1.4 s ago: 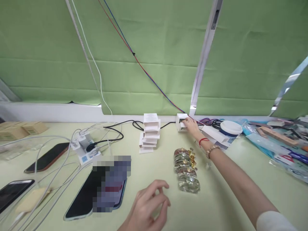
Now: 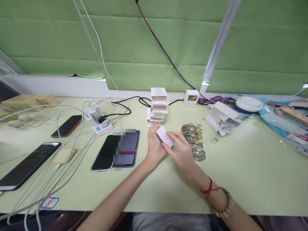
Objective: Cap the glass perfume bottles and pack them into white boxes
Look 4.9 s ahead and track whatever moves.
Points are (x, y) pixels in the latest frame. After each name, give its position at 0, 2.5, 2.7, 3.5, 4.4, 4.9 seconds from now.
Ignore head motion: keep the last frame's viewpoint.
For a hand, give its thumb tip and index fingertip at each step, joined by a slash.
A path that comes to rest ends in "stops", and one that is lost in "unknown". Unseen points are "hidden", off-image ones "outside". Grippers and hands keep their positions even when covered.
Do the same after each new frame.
white perfume box with green flower picture: (165, 137) (159, 129) (159, 126) (155, 132) (158, 135) (161, 136)

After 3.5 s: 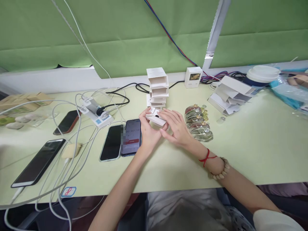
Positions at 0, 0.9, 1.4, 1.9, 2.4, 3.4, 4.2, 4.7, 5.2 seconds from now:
white perfume box with green flower picture: (156, 119) (160, 122) (162, 123) (166, 124) (165, 126) (168, 129) (158, 124) (153, 125) (154, 121)
silver perfume cap: hidden hidden hidden (165, 118) (160, 120) (166, 122) (174, 120) (180, 118) (181, 117)
left hand: (167, 124)/(151, 114) (170, 128)/(152, 119) (170, 128)/(155, 118) (170, 131)/(154, 119) (166, 129)/(150, 117) (165, 132)/(163, 115) (160, 129)/(161, 110) (159, 132)/(163, 111) (152, 130)/(163, 111)
right hand: (162, 129)/(157, 115) (168, 120)/(166, 118) (166, 122)/(164, 117) (173, 117)/(170, 114) (167, 121)/(165, 116) (166, 122)/(165, 117) (172, 122)/(172, 118) (177, 118)/(178, 117) (178, 117)/(179, 115)

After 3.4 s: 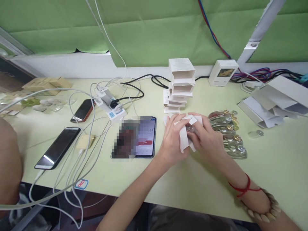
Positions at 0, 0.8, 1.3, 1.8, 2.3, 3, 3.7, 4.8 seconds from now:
white perfume box with green flower picture: (184, 132) (174, 126) (169, 125) (171, 121) (174, 119) (176, 122) stops
clear glass perfume bottle: hidden (188, 129) (192, 129) (194, 129) (205, 127) (197, 147) (194, 143) (196, 143)
silver perfume cap: (190, 128) (202, 129) (208, 126) (211, 125) (226, 122) (201, 131) (201, 125) (210, 120)
left hand: (186, 140)/(191, 122) (180, 135)/(189, 114) (177, 136)/(187, 114) (169, 133)/(187, 113) (181, 138)/(187, 110) unknown
right hand: (190, 128)/(189, 121) (199, 131)/(200, 126) (206, 126)/(204, 123) (208, 125)/(207, 122) (220, 125)/(218, 118) (205, 130)/(203, 113) (207, 123)/(200, 114) (215, 121)/(211, 113)

